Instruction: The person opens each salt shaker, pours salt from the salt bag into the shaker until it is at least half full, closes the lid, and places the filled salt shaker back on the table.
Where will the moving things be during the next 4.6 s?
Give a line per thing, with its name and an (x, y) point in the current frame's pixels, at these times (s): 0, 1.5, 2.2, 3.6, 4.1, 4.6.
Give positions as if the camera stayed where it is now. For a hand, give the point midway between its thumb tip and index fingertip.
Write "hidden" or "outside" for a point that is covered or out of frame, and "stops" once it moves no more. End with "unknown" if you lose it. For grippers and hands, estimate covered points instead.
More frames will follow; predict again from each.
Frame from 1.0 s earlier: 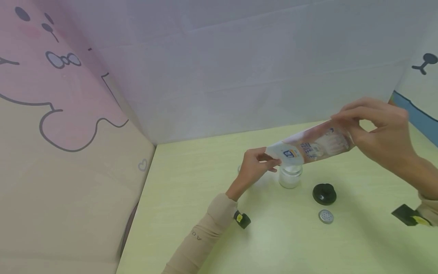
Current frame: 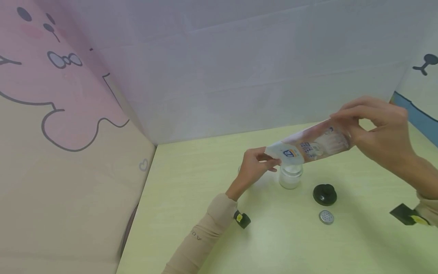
pink and white salt bag: (311, 144) (311, 143) (311, 143) (309, 143) (308, 145) (288, 151)
left hand: (279, 158) (280, 158) (279, 158) (280, 158) (273, 154) (250, 144)
right hand: (335, 117) (335, 119) (333, 118) (331, 117) (338, 119) (327, 143)

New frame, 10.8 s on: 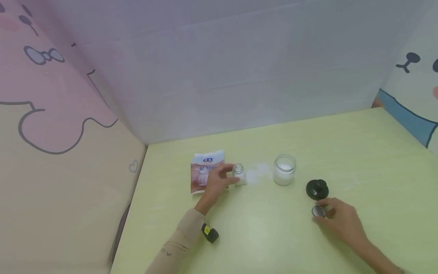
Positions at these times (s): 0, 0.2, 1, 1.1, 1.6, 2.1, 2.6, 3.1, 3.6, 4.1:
small silver perforated shaker lid: (319, 212) (319, 212) (309, 198) (305, 193) (270, 172) (246, 165) (237, 166) stops
right hand: (315, 212) (315, 212) (304, 199) (299, 194) (266, 174) (243, 166) (233, 168) stops

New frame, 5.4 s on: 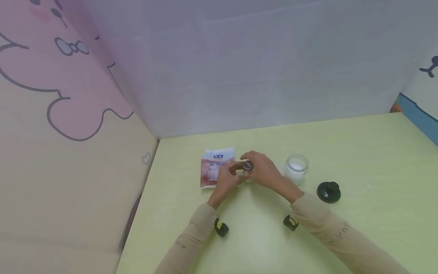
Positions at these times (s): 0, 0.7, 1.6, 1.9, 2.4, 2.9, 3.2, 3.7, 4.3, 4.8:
black round jar lid: (328, 192) (328, 192) (328, 192) (328, 192) (328, 192) (332, 190) (334, 183) (326, 163) (303, 160) (301, 161)
left hand: (247, 170) (247, 167) (271, 155) (283, 159) (292, 164) stops
right hand: (244, 167) (245, 165) (300, 164) (319, 169) (327, 186) (323, 189) (324, 183) (313, 163) (294, 162) (292, 162)

